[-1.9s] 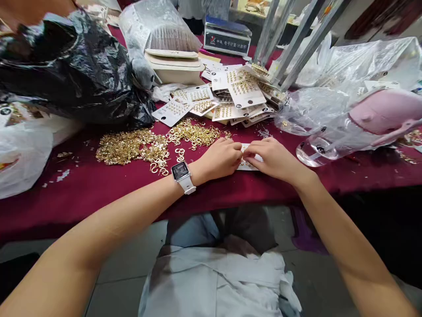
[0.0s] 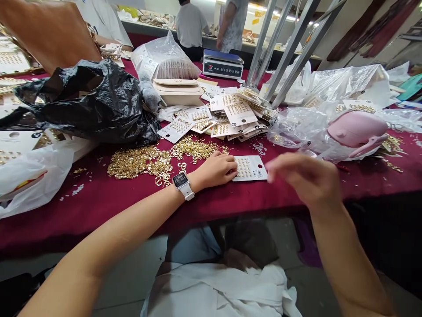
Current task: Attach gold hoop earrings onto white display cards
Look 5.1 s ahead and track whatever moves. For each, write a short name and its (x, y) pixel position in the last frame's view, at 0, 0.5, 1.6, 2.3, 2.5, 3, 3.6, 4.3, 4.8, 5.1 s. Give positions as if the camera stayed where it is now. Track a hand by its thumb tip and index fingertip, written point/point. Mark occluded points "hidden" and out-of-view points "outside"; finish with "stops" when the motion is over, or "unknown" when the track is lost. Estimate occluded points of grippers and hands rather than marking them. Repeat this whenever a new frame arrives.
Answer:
right hand: (278, 174)/(263, 174) (264, 159)/(261, 156) (268, 156)/(263, 156) (265, 157)/(260, 155) (263, 157)/(259, 157) (263, 155)/(265, 155) (245, 171)/(242, 173) (247, 168)/(242, 172) (244, 172)/(242, 173) (244, 171)/(241, 172)

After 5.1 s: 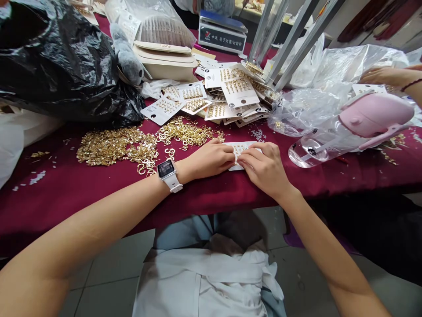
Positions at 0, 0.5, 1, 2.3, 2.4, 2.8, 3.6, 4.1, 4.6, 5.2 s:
left hand: (235, 163)/(230, 164) (236, 163)/(230, 164) (235, 163)/(229, 166) (234, 163)/(227, 166) (234, 163)/(228, 166) (235, 163)/(229, 167) (236, 163)/(230, 166) (235, 162)/(230, 166) (235, 163)/(232, 165) (250, 180)/(256, 140)
right hand: (240, 160)/(237, 161) (239, 161)/(238, 162) (240, 161)/(239, 162) (241, 161)/(241, 160) (240, 162)/(240, 161) (241, 162)/(240, 164) (242, 159)/(239, 163) (240, 160)/(239, 162) (243, 160)/(242, 162) (383, 110)/(415, 89)

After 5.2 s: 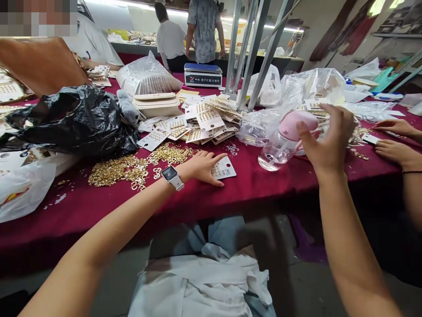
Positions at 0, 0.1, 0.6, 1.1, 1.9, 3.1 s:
white display card with gold earrings: (222, 168) (222, 169) (222, 104) (180, 103) stops
white display card with gold earrings: (153, 139) (153, 139) (153, 139) (153, 139) hidden (206, 162)
clear water bottle with pink lid: (286, 141) (285, 141) (288, 148) (285, 151) (282, 153) (293, 151)
left hand: (223, 187)/(227, 154) (225, 186)/(230, 157) (234, 123)/(224, 78) (175, 130)/(149, 106) (160, 103)/(149, 89) (208, 169)/(211, 159)
right hand: (294, 124)/(311, 108) (285, 124)/(306, 106) (282, 146)/(286, 119) (277, 134)/(283, 121) (285, 130)/(281, 127) (322, 129)/(299, 130)

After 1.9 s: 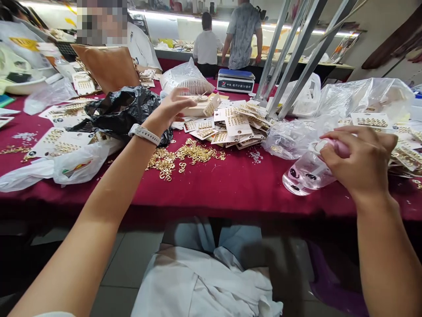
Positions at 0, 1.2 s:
clear water bottle with pink lid: (315, 167) (329, 167)
left hand: (197, 103)/(188, 89) (230, 170)/(233, 161)
right hand: (323, 143)/(318, 139) (372, 148)/(340, 146)

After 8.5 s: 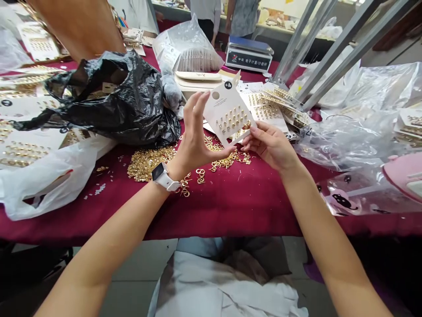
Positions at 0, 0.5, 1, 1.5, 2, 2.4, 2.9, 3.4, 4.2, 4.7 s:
white display card with gold earrings: (228, 114) (209, 130) (213, 135) (214, 135) (214, 135) (213, 135) (216, 137) (218, 143) (218, 142) (209, 131)
small gold hoop earring: hidden hidden hidden hidden hidden hidden (244, 155) (239, 149) (234, 151) hidden
left hand: (236, 152)/(213, 93) (212, 133)/(227, 110) (224, 141)/(228, 117) (224, 137)/(230, 117) (223, 137)/(228, 116) (224, 137)/(229, 117) (226, 148)/(229, 119) (234, 160)/(240, 119) (231, 158)/(233, 116) (216, 138)/(224, 115)
right hand: (249, 127)/(248, 132) (237, 144)/(232, 142) (229, 165)/(225, 164) (231, 157)/(229, 160) (233, 155)/(233, 156) (232, 166)/(232, 166) (242, 153)/(248, 150) (239, 150)/(241, 151) (236, 152)/(232, 152) (243, 152)/(239, 152)

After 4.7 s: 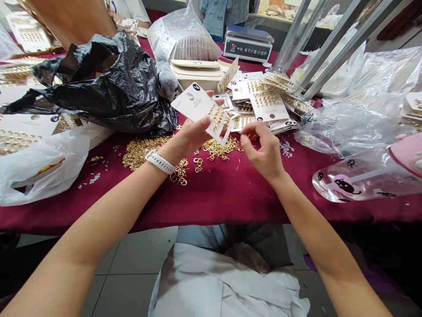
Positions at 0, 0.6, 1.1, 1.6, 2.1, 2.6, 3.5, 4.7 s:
white display card with gold earrings: (203, 113) (205, 115) (215, 125) (214, 124) (216, 125) (217, 126) (222, 135) (212, 123)
left hand: (210, 117)/(219, 97) (208, 118)/(217, 100) (223, 141)/(231, 100) (222, 140)/(230, 101) (225, 142)/(232, 103) (228, 143)/(233, 106) (224, 135)/(239, 128) (221, 137)/(227, 98)
right hand: (241, 138)/(236, 138) (228, 147)/(229, 149) (234, 141)/(235, 147) (233, 143)/(236, 149) (234, 143)/(236, 150) (234, 145)/(235, 151) (229, 152)/(231, 163) (231, 141)/(232, 141)

